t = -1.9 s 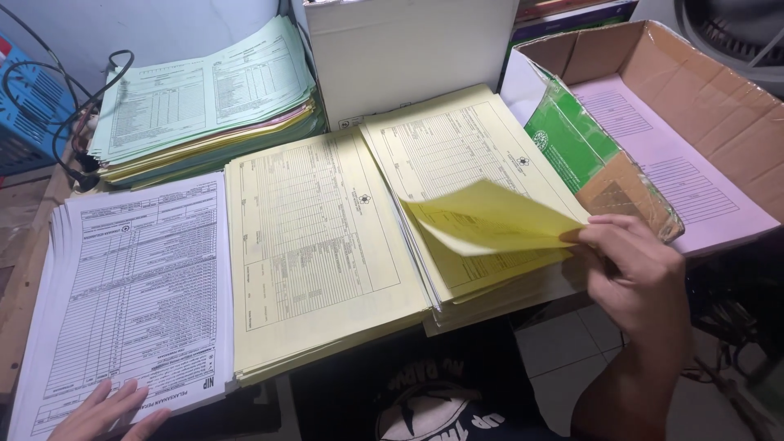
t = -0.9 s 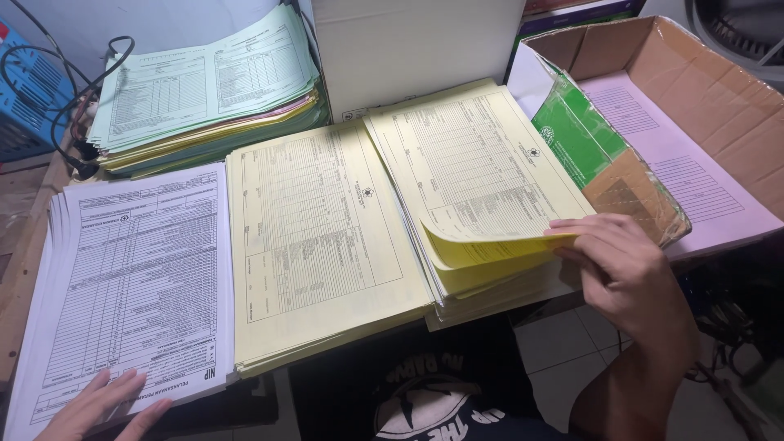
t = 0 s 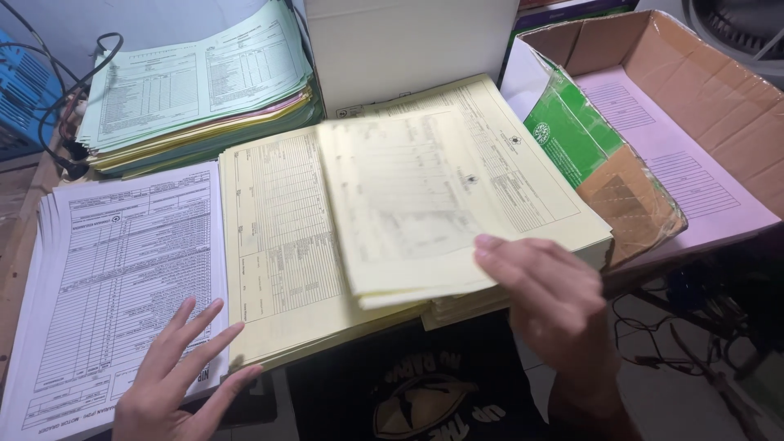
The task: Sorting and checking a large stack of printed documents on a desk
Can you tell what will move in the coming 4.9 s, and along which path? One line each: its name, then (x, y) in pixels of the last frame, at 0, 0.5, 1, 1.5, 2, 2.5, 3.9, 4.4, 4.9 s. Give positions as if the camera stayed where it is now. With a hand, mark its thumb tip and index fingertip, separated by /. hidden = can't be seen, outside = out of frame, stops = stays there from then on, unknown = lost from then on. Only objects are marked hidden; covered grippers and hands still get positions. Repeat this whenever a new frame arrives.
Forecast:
bunch of pale yellow printed forms: (407, 202) (308, 231) (316, 229) (316, 229) (316, 229) (316, 229) hidden hidden hidden
bunch of yellow printed forms: (496, 172) (496, 172) (496, 172) (496, 172) (473, 175) (466, 177) (312, 233) stops
left hand: (256, 375)/(241, 330) (250, 372)/(192, 298) (281, 373)/(264, 322) (283, 366)/(275, 326) (287, 365)/(279, 329) (286, 364)/(279, 332) (284, 364)/(259, 305) (285, 361)/(276, 319) (290, 362)/(279, 324)
right hand: (509, 257)/(479, 257) (360, 303)/(343, 297) (363, 335)/(359, 312) (536, 282)/(526, 240) (563, 249)/(552, 239) (538, 256)/(528, 244) (338, 332)/(340, 308) (407, 310)/(405, 288) (518, 215)/(524, 253)

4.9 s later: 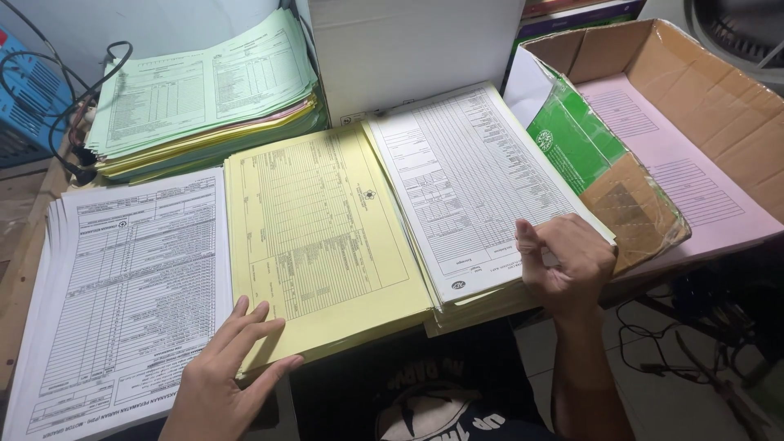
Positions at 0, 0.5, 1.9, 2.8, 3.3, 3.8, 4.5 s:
right hand: (525, 221)/(531, 258) (530, 215)/(537, 258) (532, 214)/(526, 250) (574, 321)/(562, 304) unknown

